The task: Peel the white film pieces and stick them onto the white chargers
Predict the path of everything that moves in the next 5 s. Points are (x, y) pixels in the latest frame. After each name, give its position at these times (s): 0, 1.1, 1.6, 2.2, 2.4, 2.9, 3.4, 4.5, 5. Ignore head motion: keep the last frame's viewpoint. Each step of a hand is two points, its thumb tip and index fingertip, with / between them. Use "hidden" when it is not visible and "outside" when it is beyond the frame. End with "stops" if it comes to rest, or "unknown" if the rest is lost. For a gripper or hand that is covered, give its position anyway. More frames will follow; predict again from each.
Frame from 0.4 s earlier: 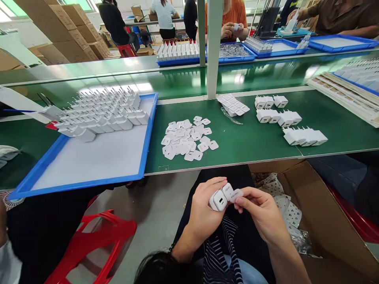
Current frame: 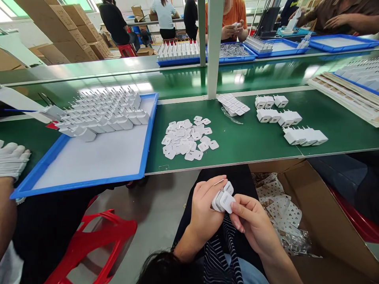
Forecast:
pair of white chargers: (222, 197) (224, 198) (224, 198) (224, 197) (226, 200) (227, 202) (232, 210) hidden hidden
white film piece: (227, 202) (225, 204) (224, 204) (217, 200) (219, 202) (218, 204) (223, 212) hidden hidden
left hand: (225, 195)/(229, 184) (224, 196)/(230, 185) (223, 195)/(229, 185) (238, 202)/(233, 184) (241, 205)/(236, 186) (241, 208)/(237, 189) (243, 212)/(245, 196) unknown
right hand: (229, 201)/(236, 218) (225, 200)/(238, 217) (223, 201)/(235, 217) (234, 195)/(238, 190) (230, 192)/(230, 178) (228, 203)/(228, 179) (228, 205)/(231, 184) unknown

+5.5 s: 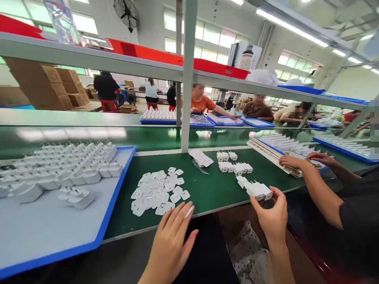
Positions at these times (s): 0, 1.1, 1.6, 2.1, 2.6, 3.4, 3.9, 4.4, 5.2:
pair of white chargers: (259, 191) (188, 260) (192, 263) (181, 256) (186, 260) (190, 264) (191, 263) (187, 260) (178, 249)
white film piece: hidden hidden hidden (200, 240) (197, 253) (200, 255) (199, 254) (195, 252) (185, 241)
left hand: (192, 225)/(197, 207) (200, 271)/(198, 244) (190, 263)/(201, 252) (188, 256)/(186, 235) (190, 256)/(192, 235) (195, 262)/(197, 239) (203, 265)/(197, 241) (204, 267)/(197, 240) (190, 252)/(185, 232)
right hand: (252, 194)/(267, 186) (186, 231)/(182, 236) (189, 257)/(190, 247) (202, 238)/(205, 251) (199, 249)/(206, 269) (199, 249)/(210, 271) (198, 246)/(215, 266) (191, 240)/(208, 252) (202, 206)/(201, 203)

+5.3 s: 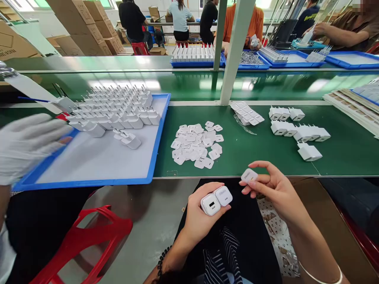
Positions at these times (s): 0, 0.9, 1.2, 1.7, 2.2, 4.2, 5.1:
pair of white chargers: (216, 200) (228, 214) (229, 214) (228, 211) (225, 207) hidden hidden
pair of white chargers: (309, 152) (309, 152) (309, 152) (309, 152) (309, 152) (326, 150) (324, 120)
white film piece: (223, 196) (236, 205) (236, 204) (234, 202) (231, 199) hidden hidden
white film piece: (249, 176) (231, 225) (230, 224) (228, 219) (222, 212) hidden hidden
left hand: (228, 207)/(224, 188) (234, 211)/(237, 195) (234, 211)/(237, 195) (231, 207)/(234, 193) (227, 204)/(230, 191) unknown
right hand: (250, 179)/(248, 171) (236, 221)/(240, 238) (234, 219)/(239, 236) (231, 216)/(238, 232) (225, 212)/(239, 227) (323, 149)/(328, 149) (330, 113)/(331, 111)

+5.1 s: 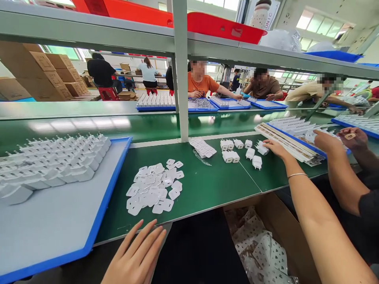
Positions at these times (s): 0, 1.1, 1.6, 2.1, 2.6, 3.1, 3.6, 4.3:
pair of white chargers: (262, 148) (232, 179) (232, 179) (232, 179) (233, 179) (209, 213) (198, 230) (192, 239)
white charger: (257, 162) (257, 162) (252, 160) (244, 158) (247, 160) stops
left hand: (158, 249)/(173, 234) (178, 255)/(190, 247) (179, 261)/(191, 254) (176, 267)/(189, 259) (173, 252)/(184, 243) (205, 224)/(207, 203) (205, 249)/(200, 224) (195, 263)/(188, 226)
right hand: (261, 144)/(262, 142) (257, 160)/(248, 150) (251, 167)/(252, 158) (239, 153)/(248, 151) (225, 189)/(233, 171) (199, 229)/(202, 196) (197, 245)/(193, 229) (190, 254)/(195, 241)

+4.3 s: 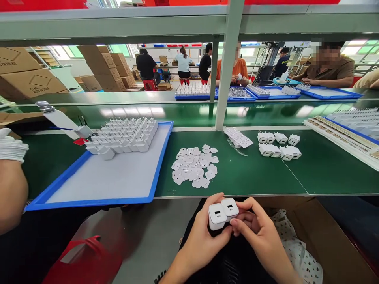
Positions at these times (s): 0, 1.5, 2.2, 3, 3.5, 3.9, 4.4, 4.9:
pair of white chargers: (223, 212) (198, 202) (211, 197) (206, 181) (210, 194) (214, 203) stops
white film piece: hidden (201, 160) (217, 177) (228, 163) (228, 188) (225, 189) (224, 191) (221, 189)
left hand: (232, 228)/(225, 199) (201, 207)/(199, 188) (222, 205)/(220, 184) (216, 184)/(212, 170) (214, 188)/(215, 174) (215, 191)/(220, 179) stops
right hand: (230, 219)/(233, 212) (197, 161)/(202, 166) (215, 177)/(215, 183) (227, 161)/(230, 165) (224, 186)/(228, 198) (225, 186)/(227, 200) (223, 187)/(227, 201) (220, 184)/(226, 199)

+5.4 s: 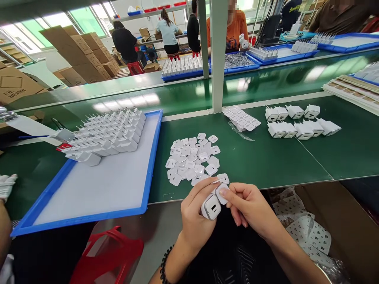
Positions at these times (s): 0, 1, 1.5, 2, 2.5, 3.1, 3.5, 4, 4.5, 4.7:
pair of white chargers: (216, 202) (213, 202) (215, 210) (216, 203) (216, 204) (215, 206) (216, 207) (217, 207) (215, 205) (215, 203)
white film piece: (223, 193) (220, 195) (224, 204) (224, 192) hidden hidden hidden hidden hidden hidden
white film piece: hidden hidden (224, 192) (230, 204) (220, 212) (217, 213) (218, 215) (219, 215) (217, 212) (216, 210)
left hand: (217, 195)/(222, 185) (224, 200)/(222, 187) (221, 206)/(231, 197) (218, 198)/(225, 187) (221, 199)/(225, 187) (220, 200)/(224, 190) (222, 201)/(225, 191) (222, 201)/(226, 192) (219, 198)/(225, 189) (218, 197)/(224, 188)
right hand: (218, 190)/(231, 206) (218, 192)/(240, 208) (227, 185)/(225, 186) (228, 203)/(234, 212) (222, 213)/(231, 227) (219, 214)/(230, 227) (219, 216)/(231, 228) (219, 214)/(231, 228) (216, 211)/(230, 225) (216, 209)/(228, 223)

